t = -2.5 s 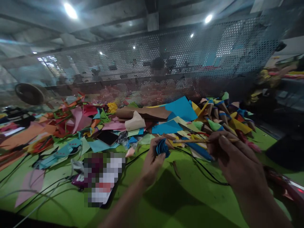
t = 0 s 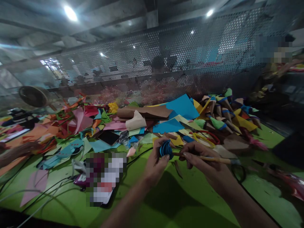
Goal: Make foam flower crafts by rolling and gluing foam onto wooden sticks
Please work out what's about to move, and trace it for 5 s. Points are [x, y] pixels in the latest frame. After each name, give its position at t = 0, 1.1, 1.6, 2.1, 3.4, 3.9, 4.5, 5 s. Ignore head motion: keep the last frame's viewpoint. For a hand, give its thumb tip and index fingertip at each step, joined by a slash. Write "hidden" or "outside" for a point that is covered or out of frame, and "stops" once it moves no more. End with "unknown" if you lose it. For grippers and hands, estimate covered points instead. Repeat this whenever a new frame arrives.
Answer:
blue rolled foam flower: [165, 149] [166, 149] [165, 149] [166, 149] [170, 148] [175, 146] stops
wooden stick tool: [208, 159] [206, 167] [212, 164] [211, 165] [182, 161] [184, 162] stops
left hand: [169, 154]/[169, 141] [169, 153]/[168, 142] [168, 152]/[168, 140] [169, 154]/[169, 142] [174, 151]/[173, 137] [178, 158]/[176, 141] [176, 155]/[175, 148] [174, 155]/[174, 149]
right hand: [185, 153]/[183, 155] [181, 156]/[179, 158] [189, 156]/[185, 158] [186, 158]/[183, 159] [173, 156]/[173, 147] [175, 157]/[175, 148] [187, 149]/[182, 141] [183, 149]/[182, 151]

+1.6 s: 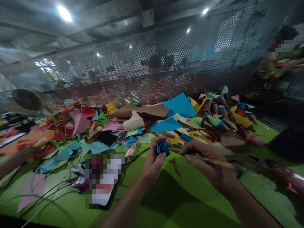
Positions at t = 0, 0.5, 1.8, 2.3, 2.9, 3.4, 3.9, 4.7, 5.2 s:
blue rolled foam flower: [162, 148] [164, 149] [168, 147] [173, 144] [170, 142] [172, 143] [169, 146] [164, 146] [164, 147]
wooden stick tool: [208, 161] [207, 163] [180, 160] [181, 160] [184, 161] [184, 161] [184, 161] [184, 161] hidden
left hand: [166, 151]/[165, 139] [167, 153]/[166, 141] [171, 150]/[171, 136] [176, 156]/[173, 140] [174, 153]/[173, 147] [172, 154]/[172, 148] [176, 154]/[172, 147] [167, 150]/[166, 141] [167, 153]/[166, 141]
right hand: [186, 154]/[183, 156] [183, 156]/[180, 158] [171, 155]/[171, 146] [173, 155]/[173, 147] [184, 147]/[179, 139] [180, 148]/[179, 149] [179, 152]/[175, 154] [183, 148]/[179, 149] [182, 152]/[174, 149]

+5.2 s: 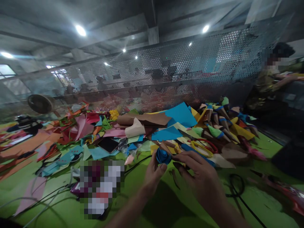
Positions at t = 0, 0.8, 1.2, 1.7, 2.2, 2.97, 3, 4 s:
left hand: [165, 162]/[165, 150] [164, 163]/[165, 147] [164, 163]/[165, 149] [160, 159]/[165, 159] [167, 162]/[167, 152] [164, 160]/[166, 151] [164, 160]/[166, 151] [165, 159]/[165, 147]

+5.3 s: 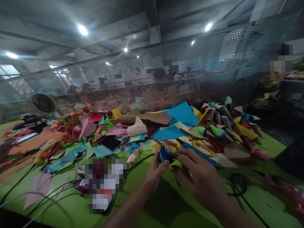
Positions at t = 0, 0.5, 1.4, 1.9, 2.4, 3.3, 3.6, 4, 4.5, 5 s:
blue rolled foam flower: [166, 154] [163, 153] [161, 152] [160, 154] [167, 158] [170, 162] stops
pink hot glue gun: [289, 189] [289, 189] [289, 189] outside [282, 184] [218, 179] [218, 179] [214, 176] stops
left hand: [169, 159]/[169, 149] [168, 158]/[169, 157] [163, 158]/[164, 156] [163, 159]/[165, 156] [168, 163]/[171, 152] [172, 168]/[173, 155] [172, 169]/[174, 157] [172, 169]/[172, 155] stops
right hand: [180, 166]/[172, 157] [183, 160]/[175, 151] outside outside [275, 203]/[267, 201] [211, 194]/[206, 187] [208, 192]/[205, 189] [207, 188]/[207, 193] [209, 192]/[222, 210] [208, 188]/[212, 197]

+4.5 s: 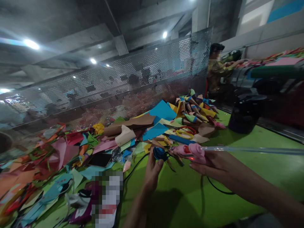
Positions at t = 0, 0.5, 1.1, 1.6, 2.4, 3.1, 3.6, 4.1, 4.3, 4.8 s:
pink hot glue gun: [191, 152] [191, 151] [193, 152] [193, 153] [218, 139] [231, 143] [241, 146] stops
left hand: [162, 158]/[162, 151] [162, 159]/[161, 150] [162, 158]/[161, 151] [161, 158]/[162, 151] [159, 158]/[159, 156] [160, 160]/[161, 153] [163, 162]/[163, 152] [164, 163]/[163, 152] stops
right hand: [190, 163]/[201, 172] [189, 160]/[194, 167] [190, 164]/[196, 170] [192, 166]/[197, 171] [212, 147]/[214, 156] unknown

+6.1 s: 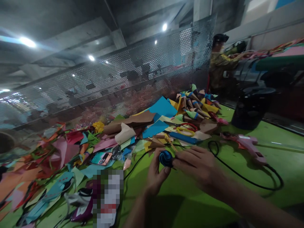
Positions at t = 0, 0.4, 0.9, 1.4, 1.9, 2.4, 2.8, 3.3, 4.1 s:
right hand: [180, 164]/[174, 164] [183, 166]/[175, 164] [182, 164]/[176, 164] [185, 160]/[179, 158] [183, 159]/[176, 163] [182, 162]/[176, 162] [183, 161]/[175, 162] [183, 161]/[177, 163] [185, 151]/[178, 151]

